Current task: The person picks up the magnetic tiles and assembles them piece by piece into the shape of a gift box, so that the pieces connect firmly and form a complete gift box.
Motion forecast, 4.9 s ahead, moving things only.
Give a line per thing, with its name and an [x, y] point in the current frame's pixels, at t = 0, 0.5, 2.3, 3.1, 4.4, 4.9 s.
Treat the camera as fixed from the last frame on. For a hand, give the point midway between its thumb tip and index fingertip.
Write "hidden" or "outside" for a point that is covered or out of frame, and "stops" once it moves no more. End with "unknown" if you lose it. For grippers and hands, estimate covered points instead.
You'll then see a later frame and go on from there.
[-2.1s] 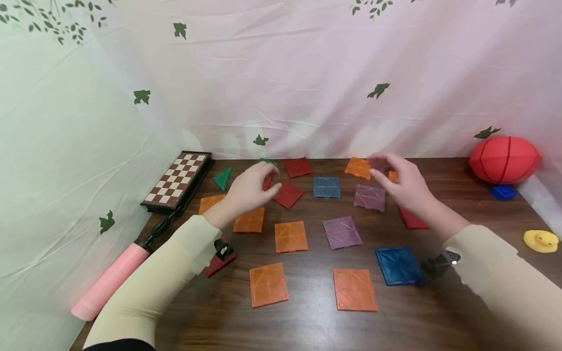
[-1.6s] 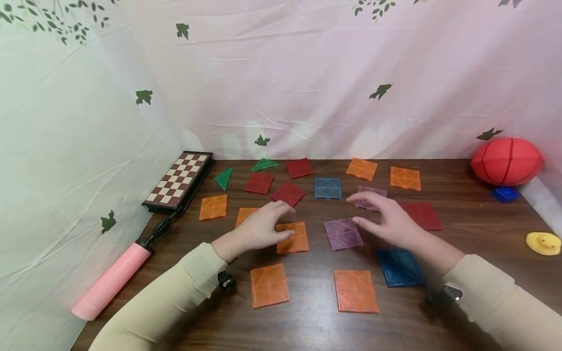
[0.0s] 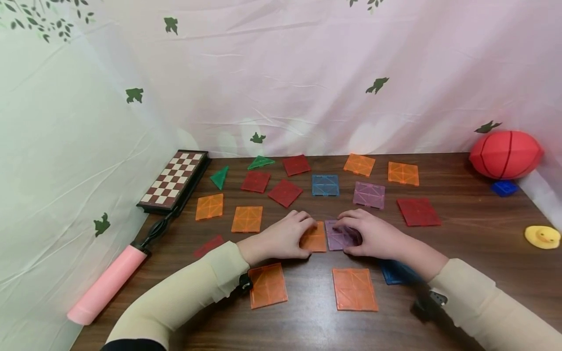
purple square magnetic tile: [369, 195] [369, 195] [346, 210] [342, 211] stops
red square magnetic tile: [284, 192] [284, 192] [284, 192] [284, 192] [298, 208] [310, 211]
left hand: [319, 241] [321, 242] [324, 244] [324, 240] [300, 213] [313, 215]
right hand: [345, 241] [345, 239] [348, 215] [343, 216] [347, 237] [347, 237]

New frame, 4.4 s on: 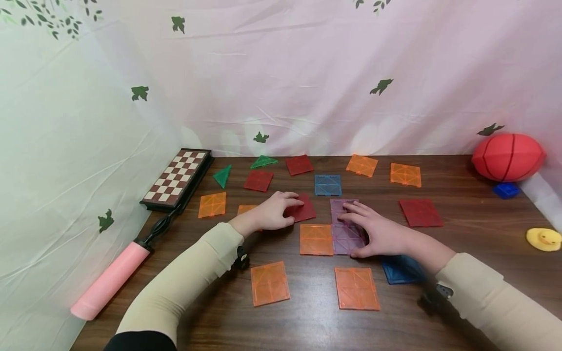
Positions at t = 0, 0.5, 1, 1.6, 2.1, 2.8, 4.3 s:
red square magnetic tile: [301, 208] [313, 210] [319, 211] [321, 211] [316, 208] stops
red square magnetic tile: [421, 213] [421, 213] [421, 213] [421, 213] [421, 213] [412, 212] [372, 212]
left hand: [303, 212] [316, 215] [323, 217] [327, 222] [331, 238] stops
right hand: [349, 237] [349, 237] [349, 237] [348, 237] [381, 213] [412, 217] [385, 226]

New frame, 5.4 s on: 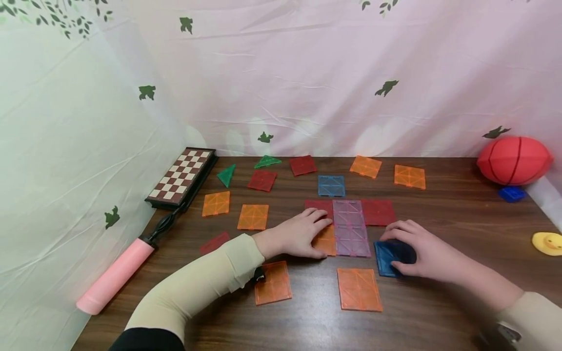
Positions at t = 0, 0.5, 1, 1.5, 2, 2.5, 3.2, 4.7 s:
dark blue square magnetic tile: [395, 258] [395, 257] [384, 243] stops
orange square magnetic tile: [253, 216] [253, 216] [253, 216] [253, 216] [256, 216] [259, 216] [283, 232] [292, 236]
right hand: [392, 258] [388, 265] [380, 251] [376, 244] stops

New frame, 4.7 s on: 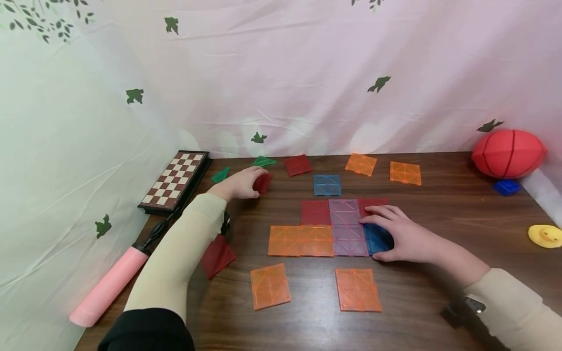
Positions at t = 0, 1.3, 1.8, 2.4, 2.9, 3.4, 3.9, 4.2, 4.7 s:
red square magnetic tile: [262, 182] [288, 211] [289, 213] [286, 206] stops
light blue square magnetic tile: [327, 185] [327, 185] [327, 185] [327, 185] [325, 184] [331, 184] [339, 186] stops
left hand: [266, 182] [296, 212] [299, 216] [307, 242] stops

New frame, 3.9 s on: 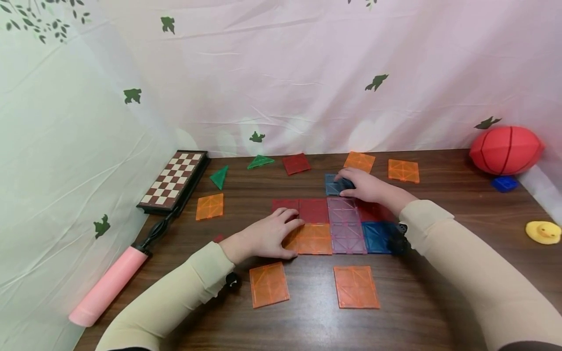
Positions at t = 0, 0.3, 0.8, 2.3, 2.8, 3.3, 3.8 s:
red square magnetic tile: [296, 164] [296, 164] [296, 164] [299, 171] [307, 184] [312, 189] [314, 188]
right hand: [342, 188] [344, 188] [345, 181] [304, 175] [309, 187] [314, 190] [334, 200]

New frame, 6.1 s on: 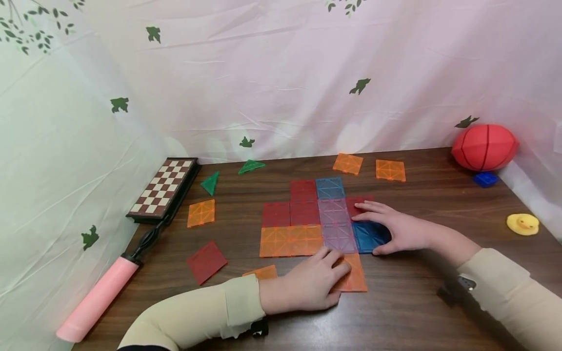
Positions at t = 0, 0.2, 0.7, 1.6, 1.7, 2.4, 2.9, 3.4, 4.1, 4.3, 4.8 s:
red square magnetic tile: [356, 206] [356, 206] [356, 206] [356, 206] [356, 206] [356, 206] [356, 206] [356, 206] [352, 204] [351, 200] [345, 199]
dark blue square magnetic tile: [371, 236] [371, 236] [371, 236] [371, 236] [371, 236] [371, 236] [371, 236] [371, 236] [370, 233] [366, 230] [359, 229]
orange square magnetic tile: [349, 273] [346, 273] [346, 273] [346, 273] [346, 273] [346, 273] [346, 273] [346, 273] [347, 271] [348, 270] [350, 253]
orange square magnetic tile: [262, 273] [262, 273] [268, 285] [289, 287] [294, 285] [309, 276] [318, 283] hidden hidden hidden hidden
left hand: [351, 284] [343, 275] [290, 279] [301, 292] [306, 292] [323, 283] [339, 277] [340, 275] [339, 275] [342, 279] [348, 263]

